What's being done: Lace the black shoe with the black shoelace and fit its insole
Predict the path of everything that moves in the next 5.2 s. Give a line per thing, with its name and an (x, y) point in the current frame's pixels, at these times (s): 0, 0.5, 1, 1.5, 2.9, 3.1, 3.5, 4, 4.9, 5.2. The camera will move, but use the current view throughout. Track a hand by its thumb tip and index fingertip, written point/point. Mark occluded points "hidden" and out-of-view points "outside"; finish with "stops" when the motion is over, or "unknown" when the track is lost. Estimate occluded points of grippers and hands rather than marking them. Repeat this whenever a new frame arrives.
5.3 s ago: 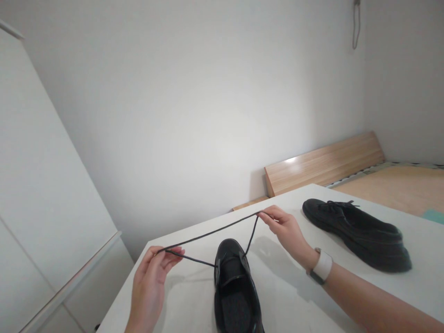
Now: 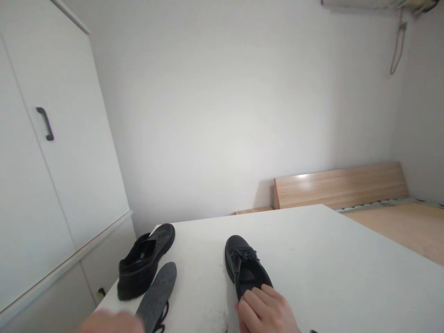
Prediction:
black leather shoe: (248, 276) (250, 276) (255, 293) stops
black shoelace: (246, 255) (248, 258) (252, 257) (249, 257) (250, 264) (251, 264) (248, 263) (247, 258) (247, 258) (245, 253)
right hand: (245, 298)/(247, 321) (243, 287)/(247, 301) (258, 257)/(266, 258) (260, 249)/(265, 258) (286, 219)/(282, 249) (258, 250)/(263, 257) (256, 248)/(260, 251) (274, 226)/(272, 233) (263, 236)/(266, 243) (298, 212)/(299, 216)

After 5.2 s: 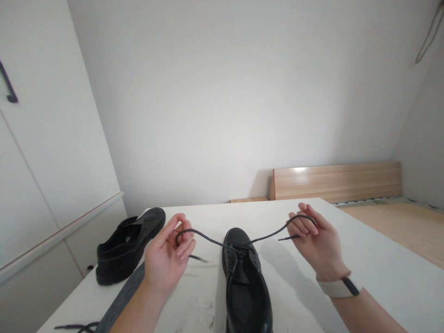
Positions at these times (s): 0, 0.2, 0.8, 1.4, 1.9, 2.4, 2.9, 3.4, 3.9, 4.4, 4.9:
black shoelace: (240, 248) (239, 248) (239, 247) (240, 236) (230, 230) outside outside (127, 323) stops
left hand: (180, 220)/(183, 220) (203, 227)/(205, 236) (229, 242)/(231, 245) (221, 242)/(221, 238) (149, 203)/(158, 215) outside/(6, 191) (119, 232)/(130, 247) (171, 275)/(185, 267) (236, 280)/(244, 256) (239, 246)/(239, 255) (239, 250)/(242, 254)
right hand: (305, 205)/(305, 209) (275, 215)/(271, 218) (252, 246)/(253, 246) (264, 227)/(266, 236) (322, 198)/(329, 215) (197, 231)/(201, 223) (141, 291)/(127, 294) (256, 295)/(245, 267) (264, 269)/(251, 258) (247, 300)/(238, 310) (257, 309)/(262, 312)

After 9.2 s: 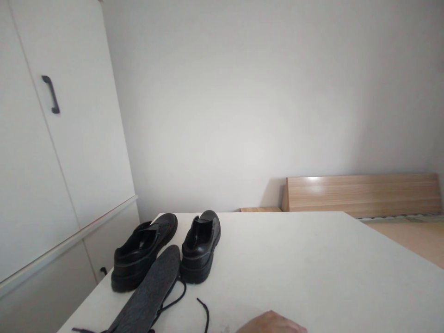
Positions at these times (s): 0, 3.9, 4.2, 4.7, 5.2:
black leather shoe: (201, 245) (280, 300) (286, 307) (279, 281) (297, 318)
gray insole: (148, 292) (148, 292) (148, 292) (138, 317) (248, 262)

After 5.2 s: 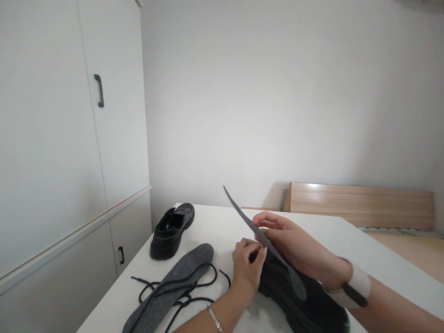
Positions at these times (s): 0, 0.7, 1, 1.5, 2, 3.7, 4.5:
black leather shoe: (296, 296) (297, 290) (295, 294) (292, 293) (295, 293) hidden (278, 279)
black shoelace: (186, 292) (186, 292) (186, 292) (186, 292) (186, 292) (177, 296) (262, 211)
gray insole: (266, 243) (335, 285) hidden hidden hidden hidden hidden
left hand: (263, 244)/(260, 240) (261, 265)/(269, 248) stops
right hand: (255, 232)/(254, 225) (349, 292)/(355, 315) (293, 279)/(291, 286) (276, 274)/(274, 279) (291, 278)/(285, 285) (180, 292)/(183, 280) (309, 199)/(314, 205)

